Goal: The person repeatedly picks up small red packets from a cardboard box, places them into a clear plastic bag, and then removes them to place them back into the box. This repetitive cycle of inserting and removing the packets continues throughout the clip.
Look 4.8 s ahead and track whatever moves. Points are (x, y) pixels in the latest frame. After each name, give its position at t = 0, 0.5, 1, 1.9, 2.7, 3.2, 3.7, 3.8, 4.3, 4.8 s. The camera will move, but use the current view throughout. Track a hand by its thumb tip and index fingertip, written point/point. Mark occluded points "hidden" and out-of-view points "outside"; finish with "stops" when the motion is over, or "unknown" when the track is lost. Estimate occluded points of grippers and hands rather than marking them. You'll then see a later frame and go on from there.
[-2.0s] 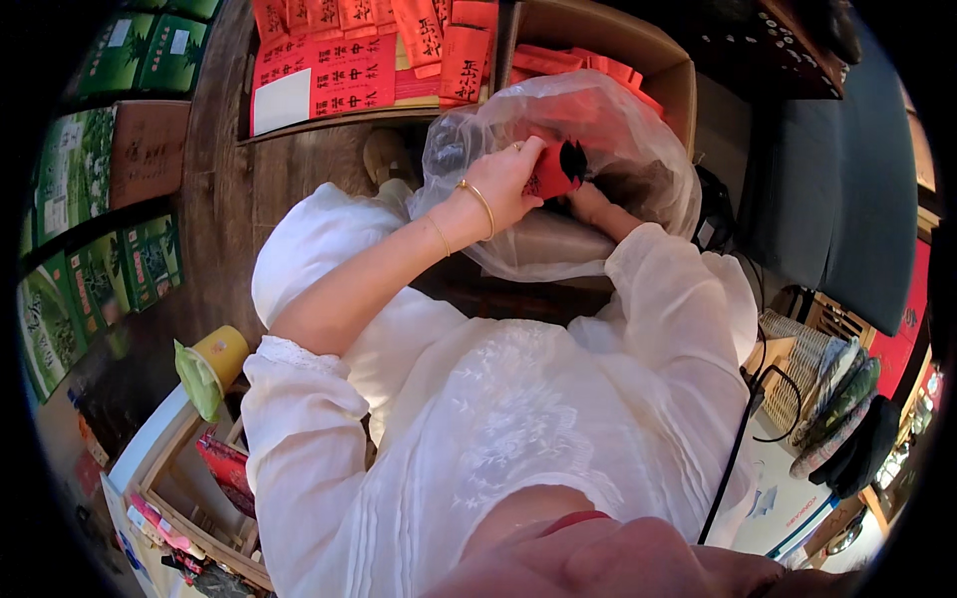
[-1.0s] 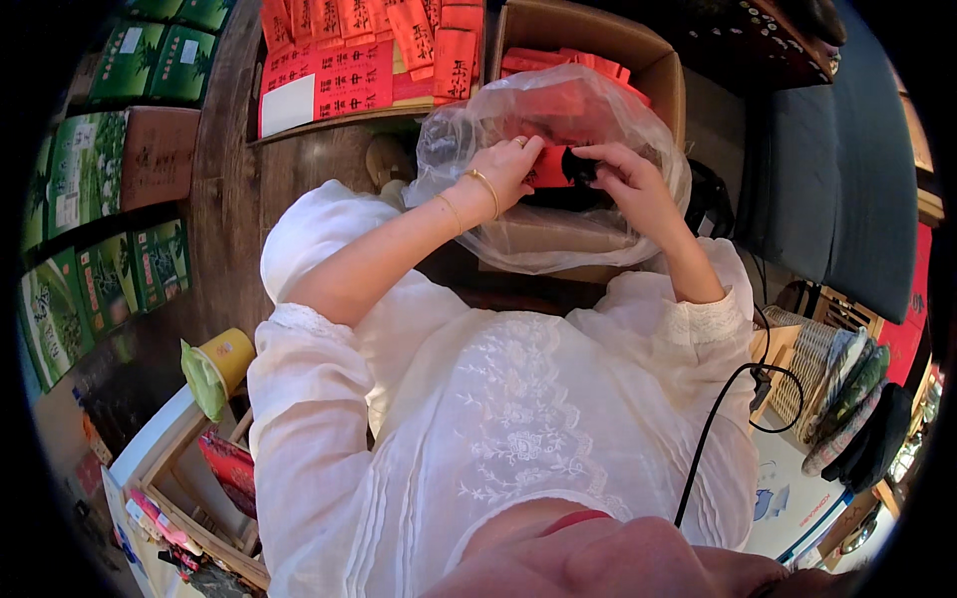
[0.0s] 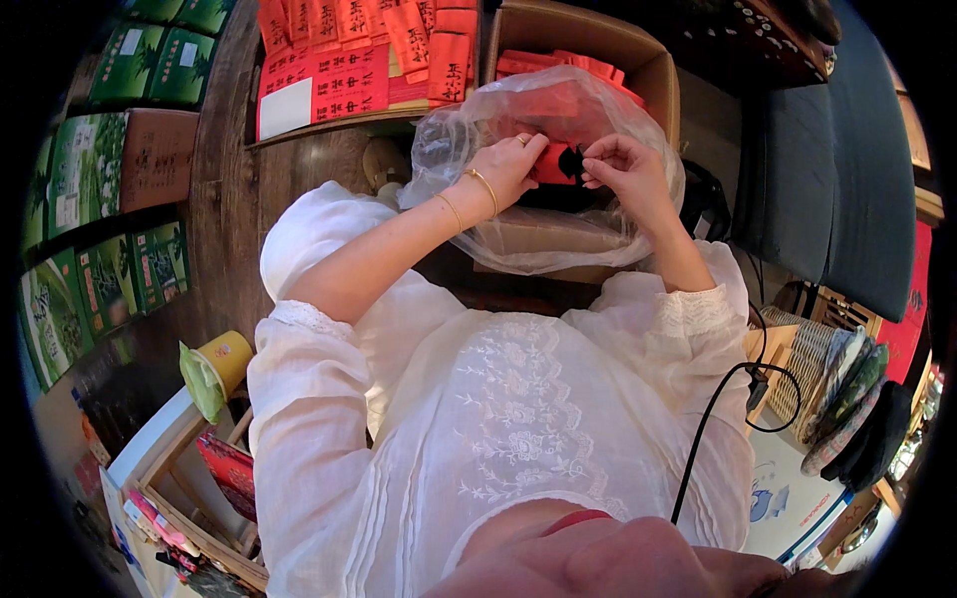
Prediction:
red tea packet: (555, 164) (553, 171) (558, 176) (555, 159) (566, 170) (382, 34) (411, 38) (418, 36) (408, 32) (406, 48)
left hand: (533, 182)/(543, 144) (534, 185)/(549, 149) (537, 179)/(555, 150) (553, 181)/(555, 138) (558, 199)/(556, 151) (411, 53)/(356, 47) (433, 64)/(394, 53) (434, 71)/(400, 55) (404, 37)/(398, 13) (582, 81)/(588, 59)
right hand: (586, 165)/(586, 156) (583, 164)/(583, 153) (576, 177)/(574, 159) (626, 137)/(616, 135) (616, 155)/(613, 151) (635, 133)/(625, 124) (621, 143)/(613, 136) (616, 145)/(609, 138) (594, 194)/(592, 172) (587, 229)/(576, 200)

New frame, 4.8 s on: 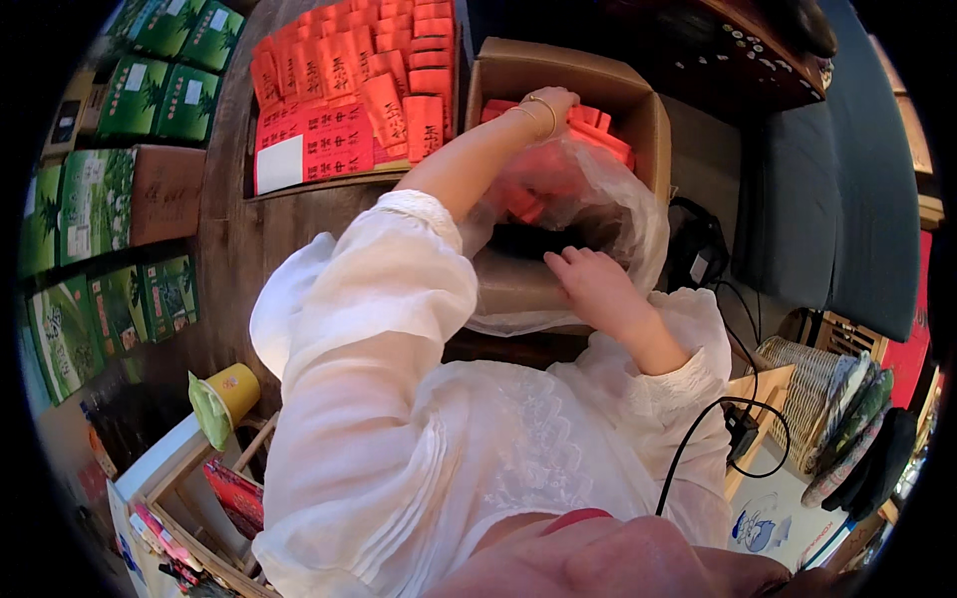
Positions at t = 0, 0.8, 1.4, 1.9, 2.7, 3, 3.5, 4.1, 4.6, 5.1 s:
red tea packet: (580, 115) (603, 107) (559, 197) (534, 214) (512, 229) (527, 222) (519, 217) (516, 216) (523, 213) (529, 223)
left hand: (568, 129)/(575, 104) (597, 100)/(588, 82) (540, 252)/(549, 179) (514, 255)/(517, 198) (506, 254)/(501, 221) (515, 248)/(507, 212) (506, 245)/(498, 207) (506, 246)/(495, 205) (509, 242)/(502, 200) (511, 247)/(512, 208)
right hand: (566, 290)/(555, 262) (627, 200)/(639, 149) (547, 243)/(550, 188) (592, 239)/(577, 211) (579, 239)/(563, 237) (559, 251)/(553, 246) (563, 243)/(558, 235) (566, 246)/(559, 237) (557, 252)/(553, 233) (575, 237)/(573, 216)

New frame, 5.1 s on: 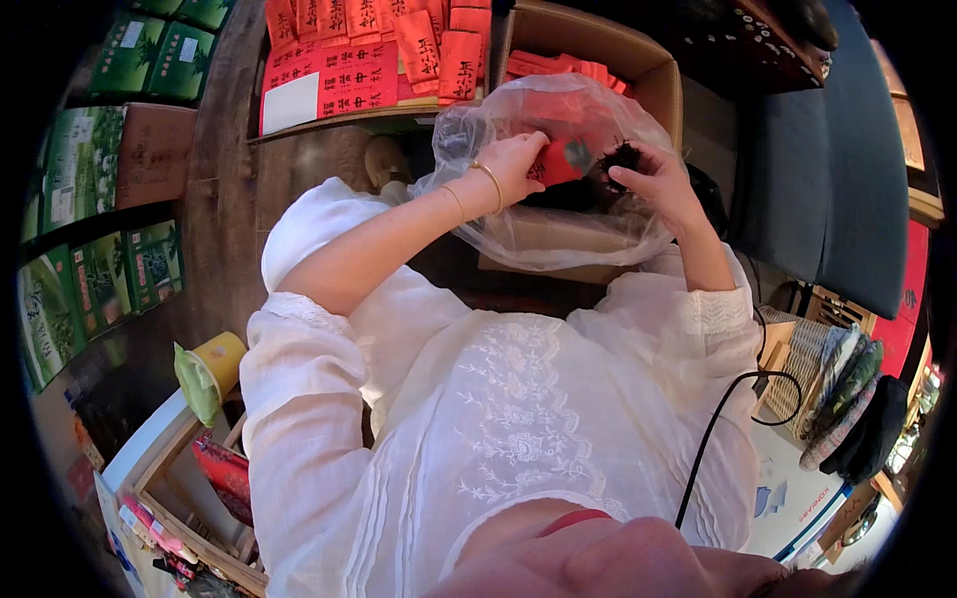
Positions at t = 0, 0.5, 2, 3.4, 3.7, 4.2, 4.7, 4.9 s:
clump of dark tea leaves: hidden hidden hidden (582, 183) (609, 164) (601, 167) (604, 169) (613, 171)
right hand: (611, 172)/(607, 154) (602, 179)/(597, 160) (585, 196)/(577, 191) (570, 197)/(570, 182) (605, 170)/(602, 149) (605, 173)/(595, 153) (609, 171)/(598, 151) (615, 171)/(606, 157)

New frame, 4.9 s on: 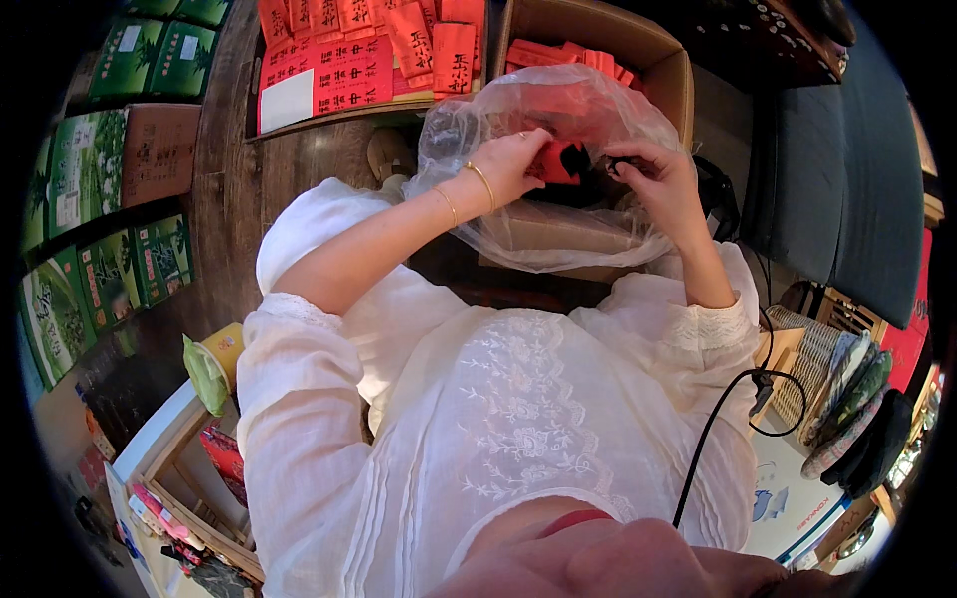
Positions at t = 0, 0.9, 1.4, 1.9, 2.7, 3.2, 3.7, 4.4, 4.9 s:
red tea packet: (558, 161) (556, 157) (570, 162) (567, 166) (466, 41) (409, 59) (419, 51) (413, 62) (413, 62)
left hand: (538, 182)/(542, 140) (553, 189)/(548, 138) (560, 191)/(560, 145) (579, 193)/(577, 137) (480, 91)/(462, 61) (414, 89)/(395, 68) (428, 90)/(406, 56) (390, 74)/(375, 33) (541, 187)/(562, 173)
right hand: (617, 168)/(607, 154) (617, 173)/(615, 155) (605, 173)/(603, 164) (584, 191)/(587, 130) (598, 153)/(579, 126) (607, 161)/(587, 129) (604, 166)/(584, 132) (619, 125)/(611, 107) (616, 69)/(624, 63)

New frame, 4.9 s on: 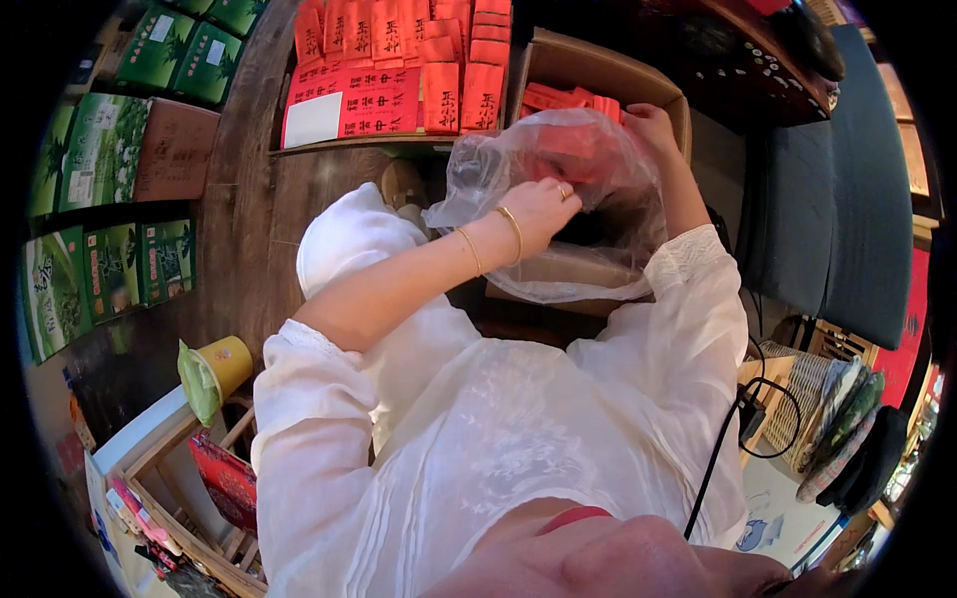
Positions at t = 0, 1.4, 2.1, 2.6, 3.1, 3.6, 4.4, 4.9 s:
red tea packet: hidden (613, 187) (590, 223) (567, 196) (564, 198) (574, 209) (567, 200) (570, 208)
left hand: (549, 222)/(569, 209) (602, 236)/(598, 177) (570, 243)/(579, 205) (545, 211)/(554, 183) (546, 217)/(554, 183) (553, 227)/(561, 193) (551, 215)/(558, 185) (547, 226)/(558, 190)
right hand: (619, 114)/(626, 108) (637, 198)/(659, 148) (633, 262)/(602, 241) (594, 222)/(579, 219) (575, 239)/(569, 227) (568, 235)/(562, 224) (587, 218)/(589, 195) (609, 211)/(609, 188)

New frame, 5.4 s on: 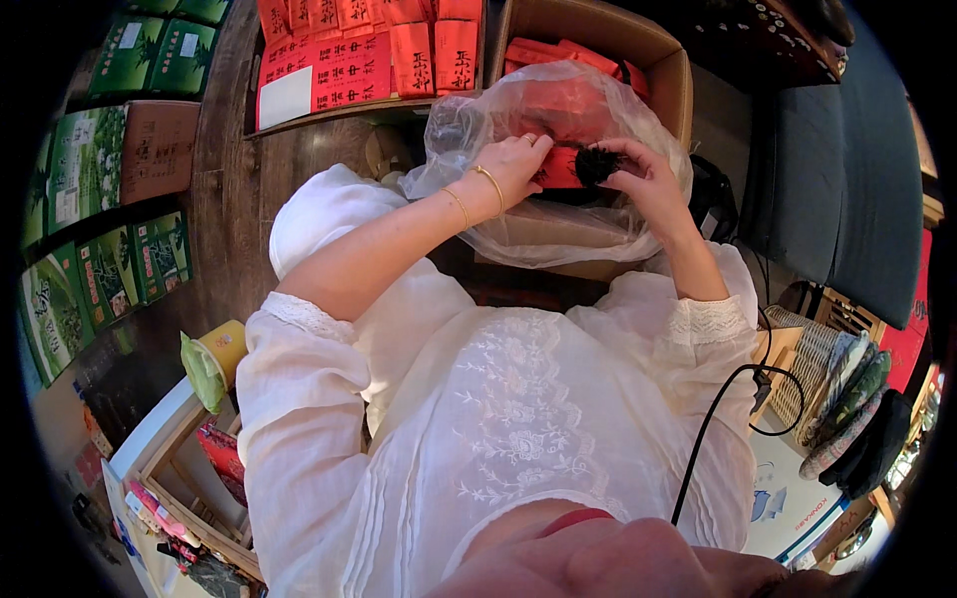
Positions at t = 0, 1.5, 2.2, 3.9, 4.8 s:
red tea packet: (558, 166) (560, 169) (560, 168) (540, 164) (541, 183)
left hand: (535, 185)/(545, 146) (536, 183)/(547, 150) (536, 183)/(547, 149) (526, 169)/(548, 152) (535, 187)/(550, 171)
right hand: (607, 179)/(595, 148) (612, 174)/(592, 154) (607, 173)/(586, 152) (587, 185)/(582, 182) (567, 198)/(566, 193)

